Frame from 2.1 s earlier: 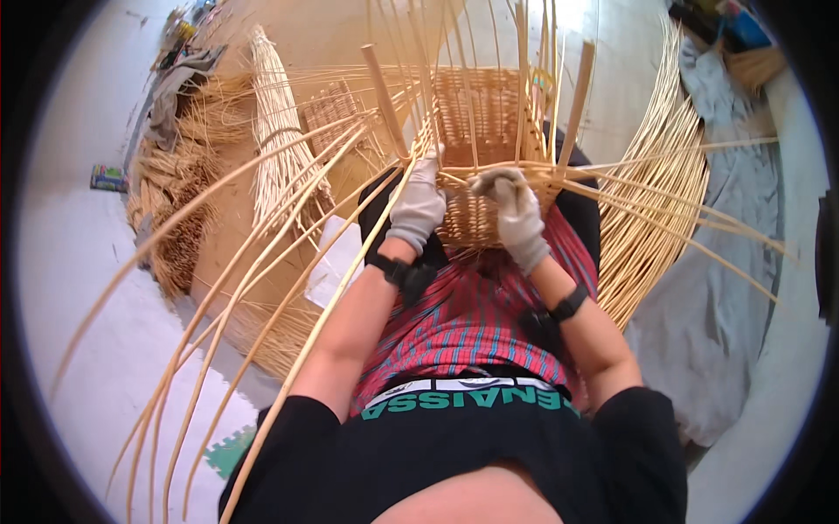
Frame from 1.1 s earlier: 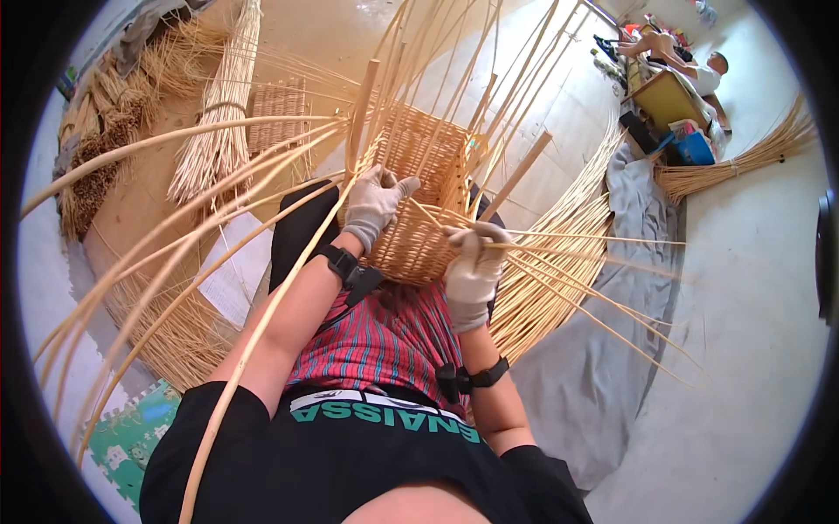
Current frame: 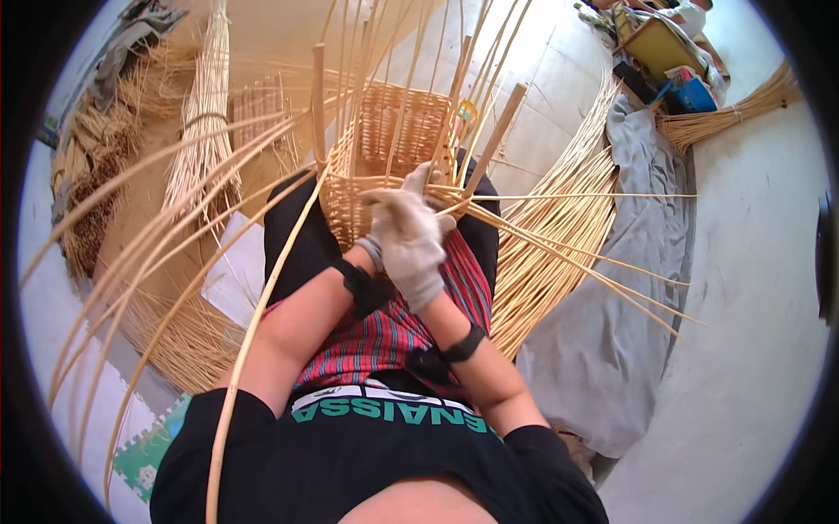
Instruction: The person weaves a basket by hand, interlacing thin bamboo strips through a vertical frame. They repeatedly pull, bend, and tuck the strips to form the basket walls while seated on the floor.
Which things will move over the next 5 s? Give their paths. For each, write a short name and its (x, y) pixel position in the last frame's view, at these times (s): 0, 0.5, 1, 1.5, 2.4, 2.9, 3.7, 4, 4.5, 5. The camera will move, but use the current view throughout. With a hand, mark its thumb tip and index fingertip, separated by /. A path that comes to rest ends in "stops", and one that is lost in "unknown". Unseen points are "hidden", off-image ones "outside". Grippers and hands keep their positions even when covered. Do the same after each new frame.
left hand: (380, 195)/(409, 155) (418, 144)/(420, 130) (373, 212)/(374, 199) (292, 236)/(296, 209) (355, 187)/(343, 161) (358, 185)/(344, 167) (372, 203)/(366, 184) (409, 178)/(403, 185) (411, 170)/(404, 160) (419, 170)/(425, 169)
right hand: (402, 212)/(407, 191) (445, 182)/(467, 182) (458, 172)/(482, 166) (263, 349)/(256, 316) (446, 182)/(448, 175) (418, 174)/(420, 163) (472, 181)/(482, 173) (432, 108)/(440, 66) (517, 180)/(475, 191) (496, 187)/(481, 182)

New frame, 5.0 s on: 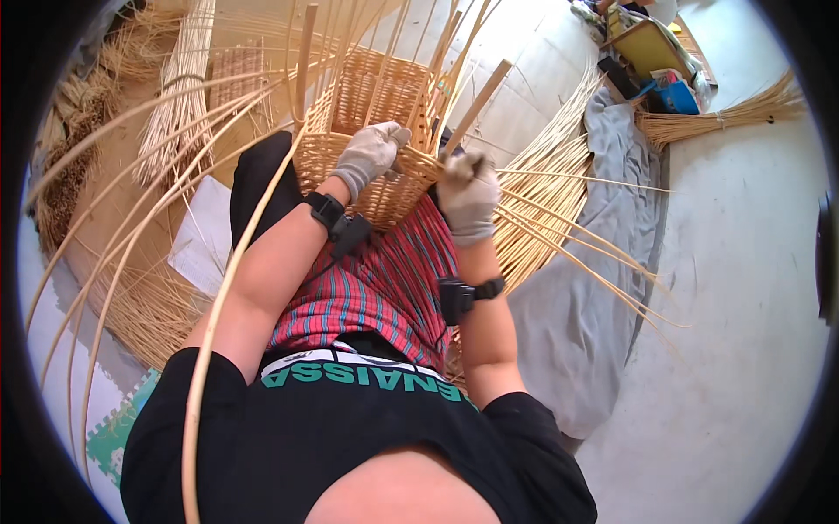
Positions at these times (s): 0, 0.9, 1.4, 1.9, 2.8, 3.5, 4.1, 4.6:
left hand: (400, 137)/(405, 137) (324, 159)/(318, 139) (362, 122)/(352, 135) (400, 124)/(395, 111) (300, 140)/(300, 140) (310, 117)/(313, 105) (317, 116)/(318, 116) (332, 128)/(324, 127)
right hand: (477, 157)/(462, 151) (456, 147)/(469, 145) (408, 34)/outside (499, 186)/(500, 182) (432, 162)/(456, 139) (265, 294)/(283, 277) (437, 130)/(426, 126) (359, 35)/(382, 2)

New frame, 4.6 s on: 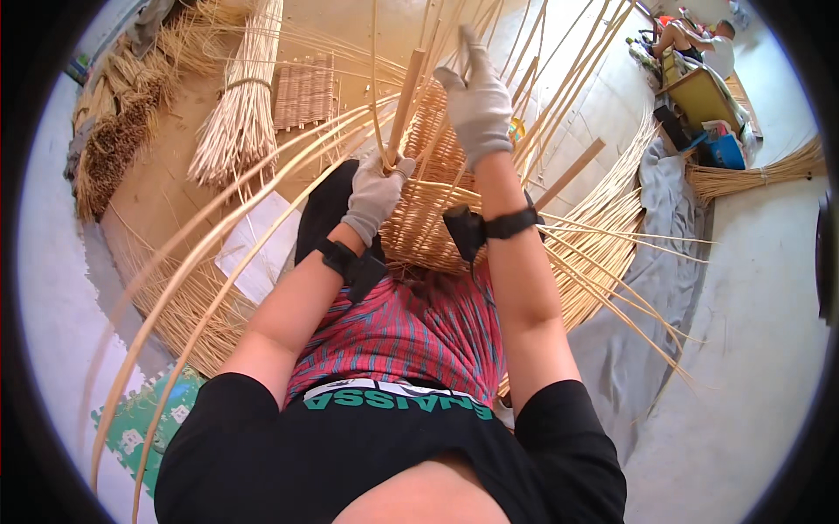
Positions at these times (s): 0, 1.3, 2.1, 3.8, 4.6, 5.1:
partly woven wicker basket: (439, 181) (456, 175) (450, 175) (442, 174) (447, 182) (458, 179)
left hand: (410, 164)/(402, 162) (478, 183)/(462, 181) (371, 182)/(366, 161) (388, 144)/(387, 150) (437, 170)/(428, 164) (464, 155)/(443, 132)
right hand: (457, 77)/(483, 47) (511, 222)/(525, 196) (362, 94)/(375, 86) (409, 50)/(406, 56) (492, 156)/(513, 134) (537, 219)/(543, 212)

